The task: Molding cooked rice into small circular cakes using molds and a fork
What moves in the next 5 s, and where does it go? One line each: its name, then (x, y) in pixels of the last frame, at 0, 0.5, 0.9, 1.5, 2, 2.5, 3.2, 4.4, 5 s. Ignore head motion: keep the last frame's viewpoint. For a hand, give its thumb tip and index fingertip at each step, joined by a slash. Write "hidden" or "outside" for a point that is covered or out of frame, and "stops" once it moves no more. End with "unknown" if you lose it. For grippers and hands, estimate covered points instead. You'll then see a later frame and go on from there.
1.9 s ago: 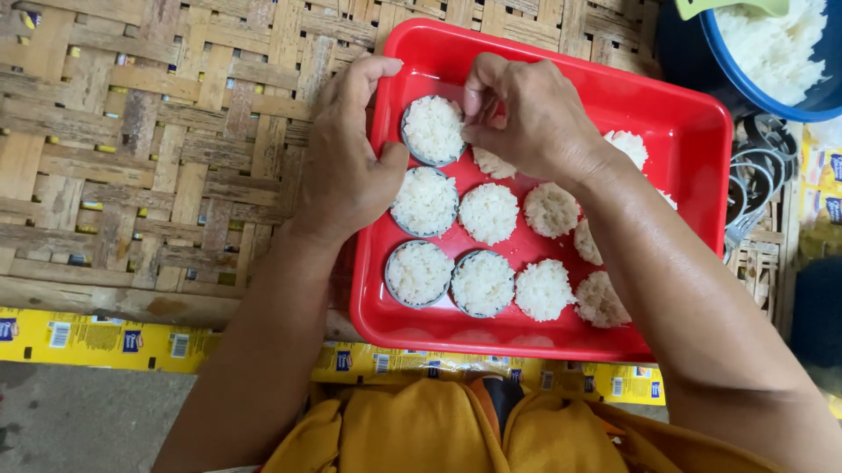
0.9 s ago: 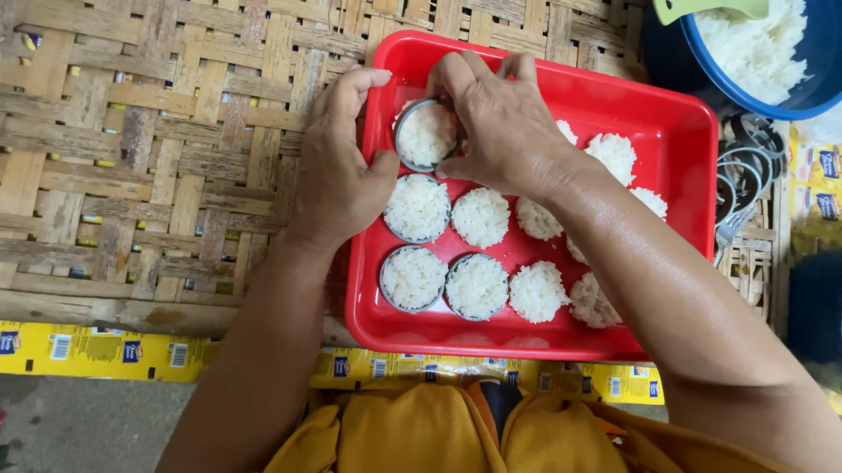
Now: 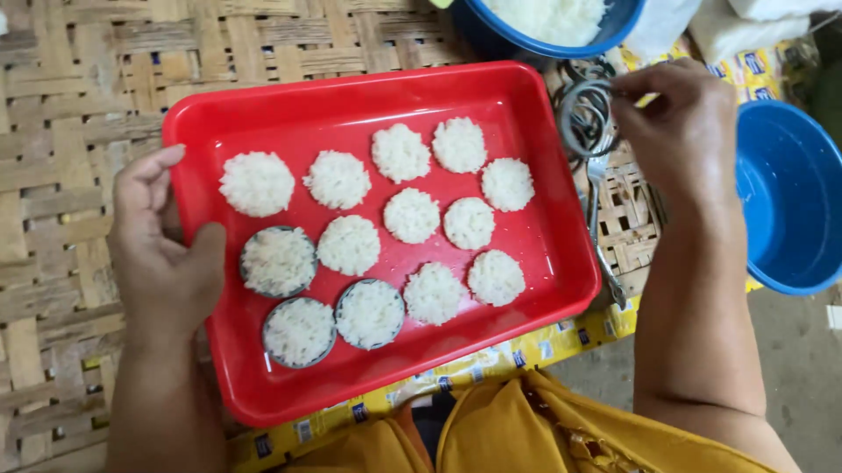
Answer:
gray ring mold: (279, 261) (279, 261) (279, 261) (279, 261) (279, 261) (271, 259) (259, 263) (265, 262) (555, 116)
left hand: (207, 231)/(177, 154) (208, 227)/(179, 152) (184, 217)/(151, 151) (188, 220)/(147, 157) (190, 219)/(147, 155) (191, 217)/(146, 156) (190, 222)/(148, 158) (176, 221)/(144, 156) (201, 227)/(178, 158)
right hand: (622, 105)/(619, 86) (655, 135)/(648, 110) (338, 231)/(307, 227) (289, 222)/(274, 230) (244, 257)/(228, 240) (311, 281)/(262, 255) (297, 243)/(282, 246) (296, 279)/(220, 231) (573, 95)/(572, 86)

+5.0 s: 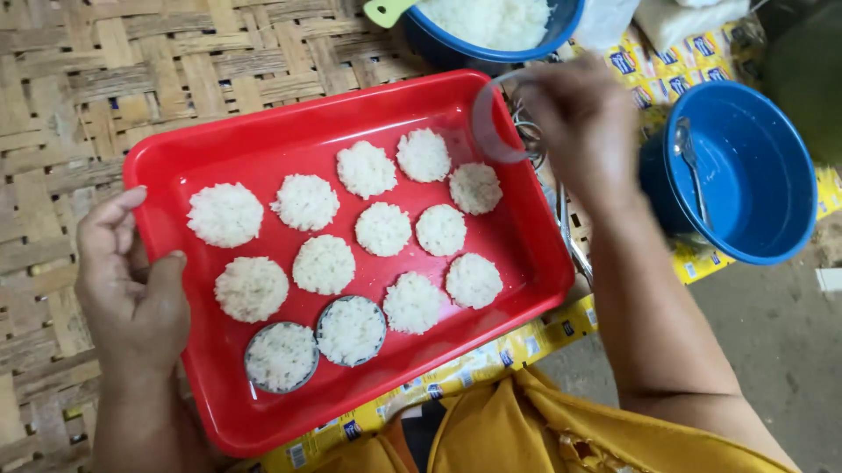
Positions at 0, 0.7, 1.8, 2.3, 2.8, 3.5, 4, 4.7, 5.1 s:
gray ring mold: (507, 118) (578, 143) stops
gray ring mold: (282, 357) (282, 357) (282, 357) (266, 356) (275, 355) (268, 363) (386, 261) (532, 104) hidden
left hand: (171, 261)/(140, 196) (163, 252)/(132, 184) (149, 262)/(118, 202) (146, 264)/(114, 204) (149, 263)/(115, 205) (148, 262)/(114, 200) (158, 260)/(131, 193) (157, 253)/(127, 188) (139, 270)/(112, 205)
right hand: (520, 97)/(518, 89) (585, 88)/(578, 80) (276, 358)/(264, 362) (255, 404)/(233, 348) (312, 367)/(224, 340) (248, 357)/(237, 348) (412, 249)/(395, 225) (559, 89)/(565, 84) (358, 317)/(346, 316)

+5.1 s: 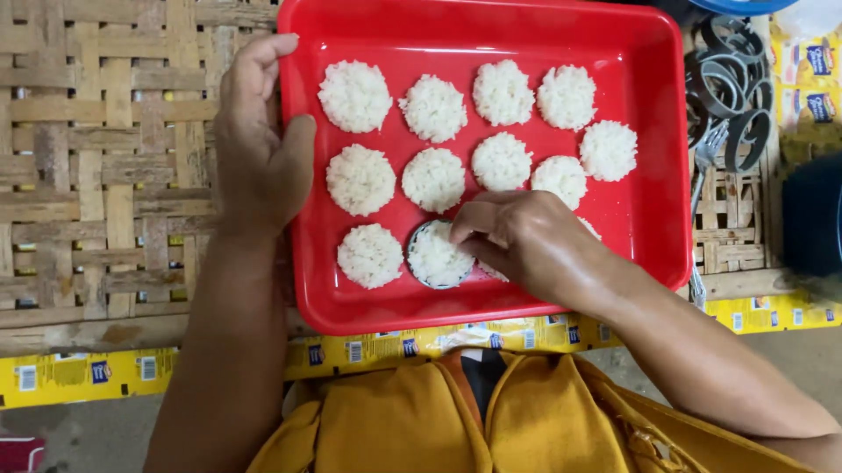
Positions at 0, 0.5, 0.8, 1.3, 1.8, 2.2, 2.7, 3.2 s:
gray ring mold: (441, 254) (441, 254) (441, 254) (439, 256) (439, 263) (469, 283) (802, 79) (770, 71)
left hand: (294, 124)/(294, 44) (296, 125)/(293, 49) (294, 125)/(294, 50) (292, 124)/(291, 47) (293, 126)/(290, 47) (310, 118)/(305, 42) (312, 133)/(312, 51) (323, 121)/(300, 23)
right hand: (475, 247)/(465, 242) (485, 259)/(474, 247) (418, 265)/(426, 245) (462, 295)/(466, 293) (453, 259)/(412, 243) (490, 255)/(481, 263) outside outside

